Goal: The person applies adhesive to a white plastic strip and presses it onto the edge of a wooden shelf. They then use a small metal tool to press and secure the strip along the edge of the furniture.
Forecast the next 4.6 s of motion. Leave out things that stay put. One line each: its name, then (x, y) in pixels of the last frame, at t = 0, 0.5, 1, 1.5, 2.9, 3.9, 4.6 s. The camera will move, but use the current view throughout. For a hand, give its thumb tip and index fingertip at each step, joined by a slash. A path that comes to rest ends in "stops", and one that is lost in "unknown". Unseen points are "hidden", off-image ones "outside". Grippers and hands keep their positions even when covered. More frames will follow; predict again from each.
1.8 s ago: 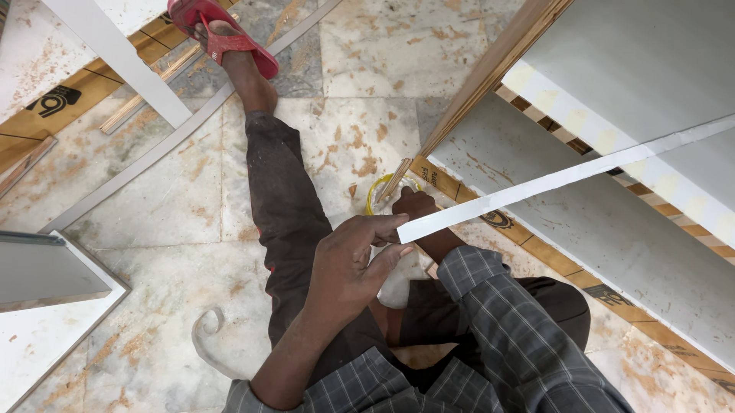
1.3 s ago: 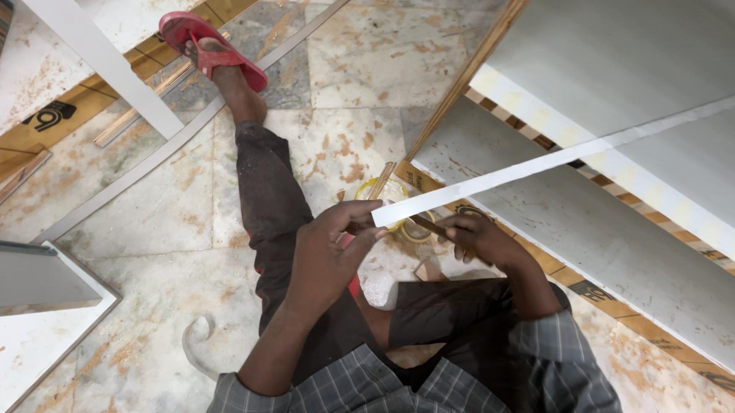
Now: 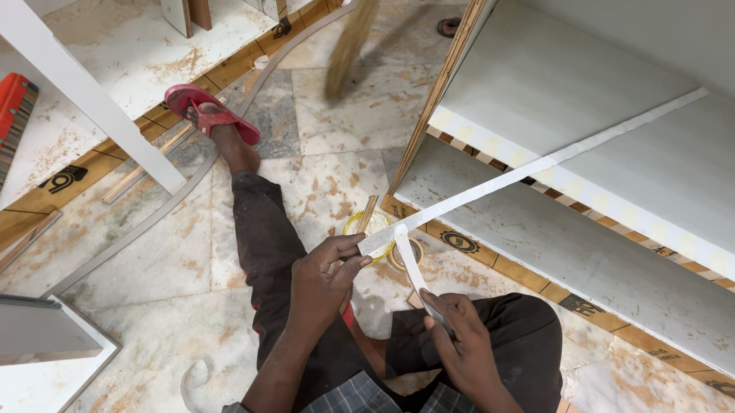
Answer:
short flat glue spreader: (413, 270) (412, 274) (423, 262) (418, 255) (392, 283) (398, 274) (437, 275)
right hand: (427, 323)/(424, 294) (430, 317)/(422, 286) (428, 306)/(427, 278) (427, 303)/(425, 274) (399, 324)/(400, 291) (408, 325)/(408, 293) (440, 296)/(435, 263)

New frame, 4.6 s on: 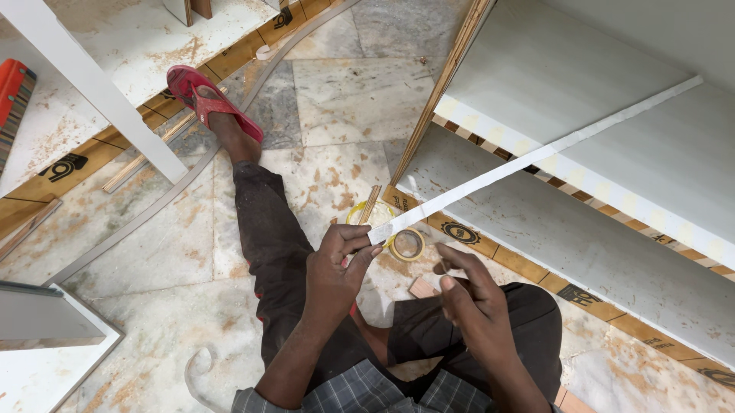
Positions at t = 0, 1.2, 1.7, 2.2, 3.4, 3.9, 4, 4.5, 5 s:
short flat glue spreader: (442, 262) (441, 242) (415, 263) (412, 262) (400, 262) (416, 261) (421, 252) (400, 271) (407, 266)
left hand: (376, 249)/(365, 233) (377, 248)/(368, 231) (377, 247)/(369, 229) (369, 242)/(370, 227) (365, 239)/(373, 224) (368, 240)/(377, 226) stops
right hand: (445, 282)/(440, 250) (454, 290)/(449, 260) (435, 310)/(428, 283) (432, 314)/(427, 283) (427, 318)/(421, 282) (442, 301)/(430, 270) (449, 302)/(439, 271) (429, 322)/(420, 288) (434, 327)/(427, 291)

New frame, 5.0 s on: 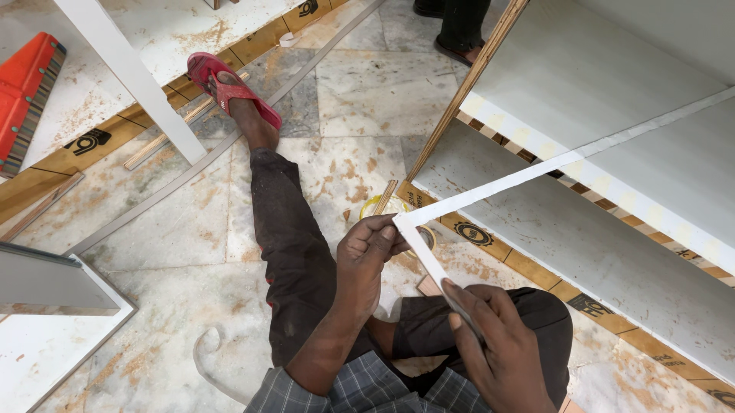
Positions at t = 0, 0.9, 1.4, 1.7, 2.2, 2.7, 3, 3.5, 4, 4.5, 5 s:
long white edge-banding strip: (566, 158) (570, 159) (568, 159) (572, 160) (574, 157) (565, 158) (571, 158) (571, 144) (574, 151) (567, 154) (559, 157)
short flat glue spreader: (428, 259) (421, 273) (475, 313) (480, 255) (477, 232) (462, 266) (411, 247) (403, 247) (398, 243) hidden hidden
yellow glue tub with wooden stick: (381, 209) (381, 209) (381, 209) (381, 209) (381, 209) (381, 209) (381, 209) (381, 209) (381, 209) (475, 218) (580, 224)
left hand: (389, 227)/(400, 218) (387, 229)/(399, 218) (383, 231)/(392, 216) (396, 241)/(392, 218) (396, 238)/(393, 219) (391, 230)/(387, 211) (396, 230)/(395, 209) (394, 229)/(392, 208) (388, 228)/(383, 210) (395, 222)/(391, 206) (393, 219)/(387, 205)
right hand: (452, 321)/(447, 285) (451, 330)/(444, 295) (500, 342)/(489, 325) (495, 301)/(498, 280) (498, 278)/(494, 258) (485, 291)/(479, 287) (424, 260)/(426, 256) (421, 221)/(417, 225) (412, 224)/(410, 223) (500, 241)/(495, 238) (490, 249)/(488, 242)

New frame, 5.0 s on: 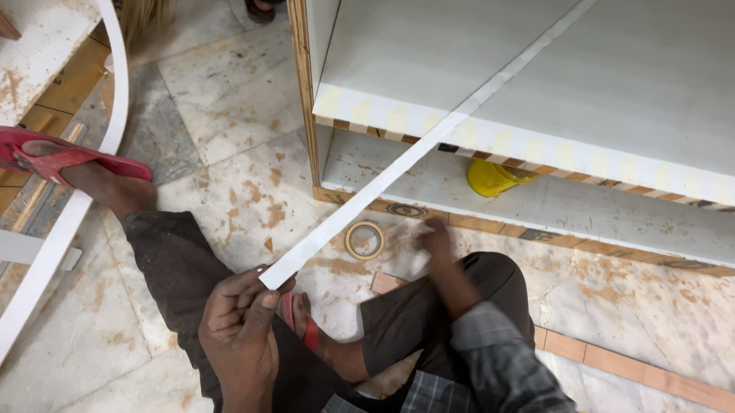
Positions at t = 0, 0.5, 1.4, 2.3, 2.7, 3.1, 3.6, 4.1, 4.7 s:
long white edge-banding strip: (436, 135) (444, 125) (380, 168) hidden outside (338, 136) (367, 164) (336, 152) (388, 159)
masking tape roll: (364, 240) (403, 188) hidden (419, 236) stops
left hand: (272, 291)/(261, 272) (271, 292)/(262, 276) (41, 312)/(50, 300) (83, 290)/(111, 264) outside/(19, 354) (160, 392)/(156, 378) (329, 317)/(322, 325) (332, 315)/(333, 328) (338, 314)/(321, 325)
right hand: (425, 220)/(422, 212) (404, 219)/(400, 208) (458, 159)/(432, 143) unknown

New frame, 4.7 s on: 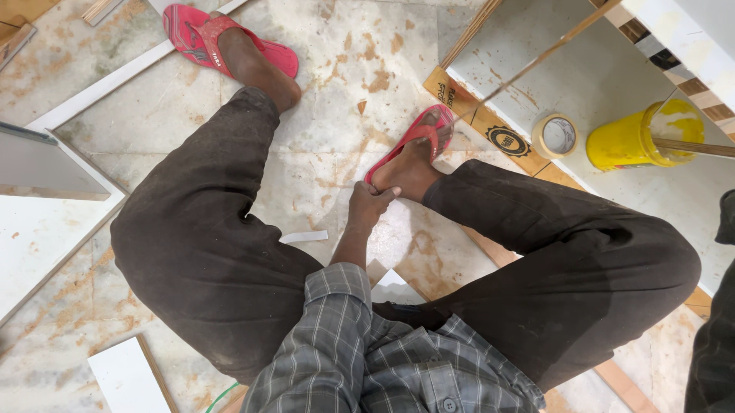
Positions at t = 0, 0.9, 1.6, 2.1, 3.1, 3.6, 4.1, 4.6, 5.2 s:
long white edge-banding strip: (551, 50) (566, 51) (554, 47) (537, 53) (487, 82) (515, 85) (505, 74) (518, 86) (513, 75)
left hand: (398, 191)/(375, 193) (394, 173)/(375, 185) (405, 189)/(375, 183) (390, 175)/(374, 183) (399, 183)/(376, 180) (387, 187)/(377, 185) (389, 182)/(378, 180) (383, 171)/(379, 179) (400, 184)/(377, 179)
right hand: (375, 177)/(384, 171) (377, 174)/(386, 168) (379, 171)/(387, 166) (379, 171)/(389, 166) (384, 165)/(392, 162) (385, 161)/(393, 159) stops

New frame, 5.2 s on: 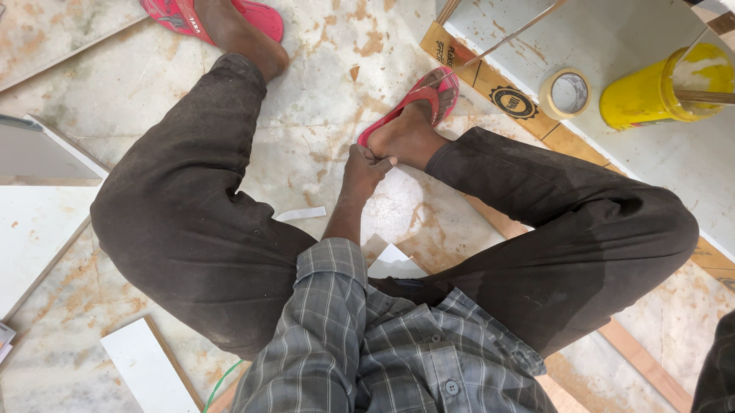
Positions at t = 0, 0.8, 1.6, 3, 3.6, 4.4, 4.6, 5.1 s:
long white edge-banding strip: (517, 32) (511, 25) outside outside hidden hidden hidden hidden
left hand: (396, 159)/(372, 155) (392, 162)/(391, 158) (389, 162)/(385, 156) (394, 150)/(380, 155) (412, 149)/(401, 134) outside outside unknown
right hand: (384, 135)/(391, 134) (383, 121)/(379, 135) (381, 146)/(387, 146) outside unknown

